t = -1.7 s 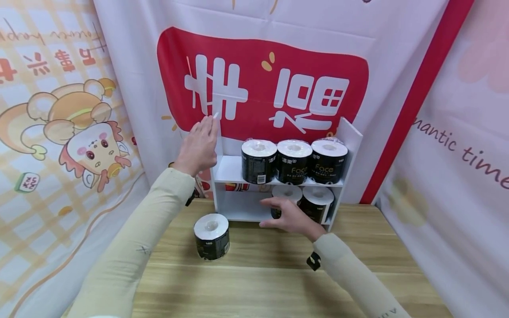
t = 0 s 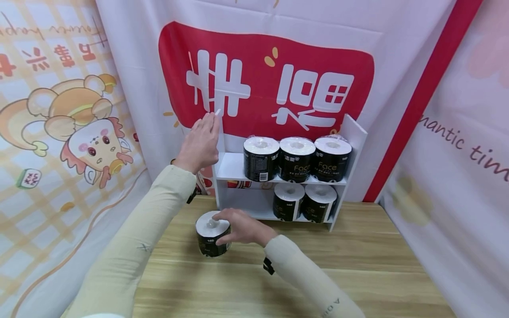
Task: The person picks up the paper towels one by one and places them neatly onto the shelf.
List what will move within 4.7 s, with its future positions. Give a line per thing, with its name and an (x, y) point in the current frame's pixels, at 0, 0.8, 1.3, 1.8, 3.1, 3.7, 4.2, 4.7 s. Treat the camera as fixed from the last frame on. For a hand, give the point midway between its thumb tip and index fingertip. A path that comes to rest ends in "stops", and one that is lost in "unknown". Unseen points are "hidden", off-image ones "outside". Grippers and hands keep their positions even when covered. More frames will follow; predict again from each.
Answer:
paper roll in black wrapper: (213, 234) (212, 234) (212, 234) (213, 235) (224, 242) (235, 244) (246, 241) (249, 234)
right hand: (211, 230) (206, 237) (206, 236) (208, 237) (218, 241) (230, 244) (241, 240) (245, 235)

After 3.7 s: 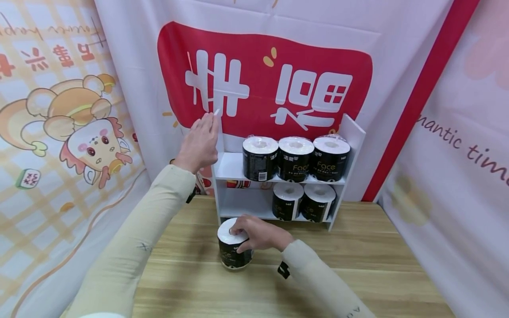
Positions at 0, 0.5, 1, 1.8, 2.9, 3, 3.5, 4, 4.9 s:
paper roll in black wrapper: (235, 244) (245, 240) (249, 234) (250, 220) (254, 203) stops
right hand: (230, 243) (240, 240) (245, 234) (247, 222) (249, 209) (250, 208) (251, 205) (251, 203) (250, 198)

